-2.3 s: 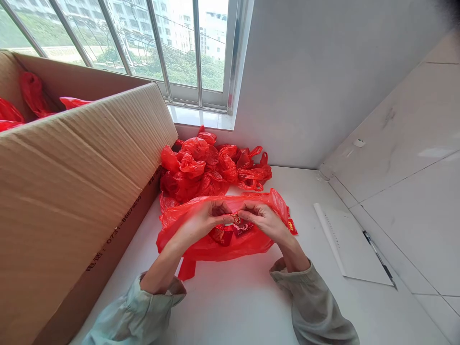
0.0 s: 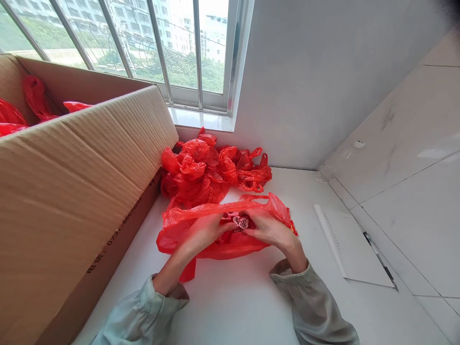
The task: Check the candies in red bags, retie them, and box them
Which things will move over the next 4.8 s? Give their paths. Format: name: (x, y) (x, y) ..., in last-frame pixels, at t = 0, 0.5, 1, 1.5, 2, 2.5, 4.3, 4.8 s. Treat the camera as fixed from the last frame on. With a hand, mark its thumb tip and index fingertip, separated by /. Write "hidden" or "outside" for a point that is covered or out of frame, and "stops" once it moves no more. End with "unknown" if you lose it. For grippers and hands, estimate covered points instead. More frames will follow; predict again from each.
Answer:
dark red candy with white label: (241, 223) (237, 212) (238, 219) (236, 219) (237, 219) (239, 217) hidden hidden
left hand: (235, 224)/(235, 222) (238, 219)/(236, 213) (238, 227)/(235, 222) (249, 225)/(247, 220) (248, 218)/(246, 218) (245, 210)/(244, 218) (218, 220)/(230, 218) unknown
right hand: (248, 228)/(239, 225) (246, 219)/(244, 214) (249, 227)/(245, 229) (245, 219)/(247, 229) (243, 216)/(244, 227) (247, 211)/(249, 222) (231, 226)/(221, 220) (234, 230)/(221, 227)

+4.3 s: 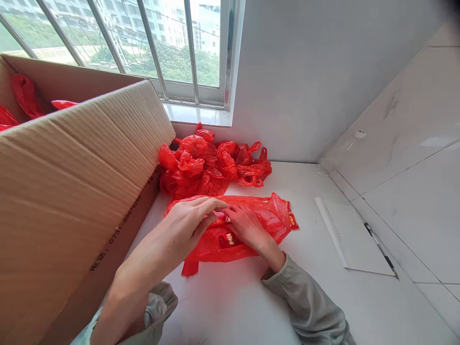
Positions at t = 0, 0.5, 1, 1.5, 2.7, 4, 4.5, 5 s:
red plastic bag of candies: (231, 233) (228, 233) (232, 228) (237, 224) (237, 217) (226, 226) (230, 233) (224, 233)
right hand: (231, 221)/(221, 216) (235, 225)/(222, 222) (232, 226)/(216, 219) (193, 250)/(192, 243) (286, 217)/(277, 206) (264, 216)/(258, 222) (259, 251)/(240, 220) (243, 209)/(250, 213)

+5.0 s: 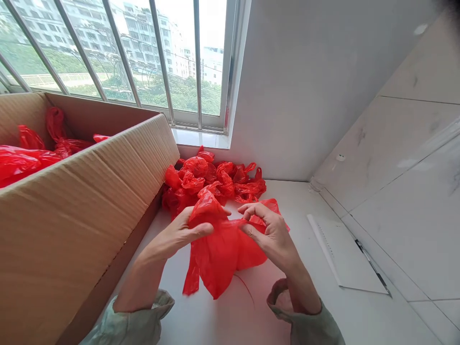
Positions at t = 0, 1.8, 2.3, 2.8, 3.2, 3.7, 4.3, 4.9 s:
red plastic bag of candies: (226, 244) (234, 236) (227, 237) (221, 235) (233, 231) (228, 239) (229, 225) (227, 235)
left hand: (215, 226)/(218, 219) (181, 191)/(187, 189) (181, 194)/(185, 191) (176, 194)/(178, 190) (180, 193)/(177, 197) (182, 193)/(181, 197) (179, 191)/(178, 196) (189, 194)/(186, 199)
right hand: (243, 224)/(248, 227) (285, 222)/(282, 217) (325, 212)/(324, 198) (270, 236)/(268, 244) (286, 219)/(291, 220) (282, 240)/(278, 205) (279, 205)/(282, 210) (277, 207)/(265, 225)

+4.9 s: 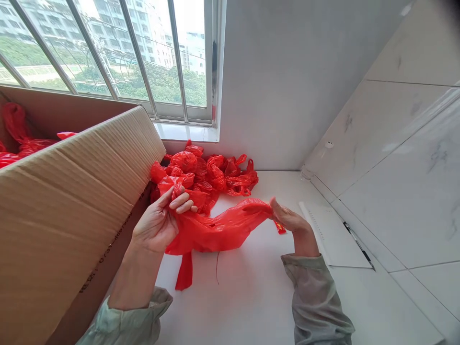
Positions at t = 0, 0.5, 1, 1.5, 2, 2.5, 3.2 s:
red plastic bag of candies: (217, 230) (221, 237) (222, 234) (219, 234) (222, 228) (222, 236) (230, 232)
left hand: (174, 192)/(170, 197) (178, 193)/(174, 198) (174, 192)/(173, 192) (172, 193)/(167, 196) (170, 193)/(169, 195) (189, 257)/(210, 214) (193, 199)/(223, 206)
right hand: (266, 198)/(256, 216) (294, 185)/(274, 175) (294, 181)/(290, 179) (266, 241)/(256, 207) (270, 211)/(272, 223) (263, 249)/(248, 209) (257, 206)/(261, 213)

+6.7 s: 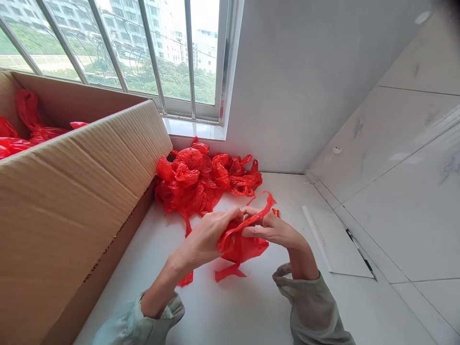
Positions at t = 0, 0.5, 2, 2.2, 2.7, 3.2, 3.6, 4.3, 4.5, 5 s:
red plastic bag of candies: (241, 242) (246, 239) (233, 245) (232, 245) (232, 244) (233, 246) (231, 242) (229, 240) stops
left hand: (231, 236)/(234, 234) (242, 224)/(235, 233) (231, 224)/(228, 226) (220, 225)/(215, 228) (214, 231)/(203, 235) (236, 226)/(233, 208) (225, 228)/(233, 229) (218, 226)/(231, 224) (228, 224)/(230, 225) (225, 226)/(227, 228)
right hand: (240, 231)/(240, 231) (243, 226)/(246, 226) (248, 223)/(250, 226) (251, 228)/(257, 231) (255, 229)/(261, 231) (254, 230)/(256, 231) (254, 218)/(250, 219) (255, 216)/(244, 212) (263, 209)/(252, 209) (256, 214)/(246, 208)

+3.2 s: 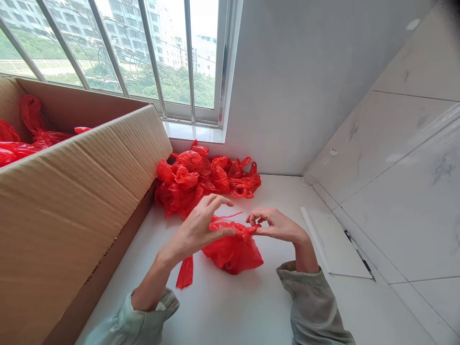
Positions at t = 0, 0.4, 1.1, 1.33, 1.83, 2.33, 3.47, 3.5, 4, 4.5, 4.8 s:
red plastic bag of candies: (233, 248) (231, 243) (229, 242) (228, 241) (227, 239) (222, 243) hidden hidden (43, 142) stops
left hand: (235, 228)/(233, 210) (224, 229)/(233, 231) (218, 227)/(231, 226) (228, 226)/(229, 227) (225, 227)/(227, 229) (226, 226)/(223, 225) unknown
right hand: (253, 231)/(255, 232) (253, 219)/(249, 220) (254, 218)/(243, 213) (262, 211)/(251, 211) (255, 215)/(245, 209) (231, 228)/(229, 228) unknown

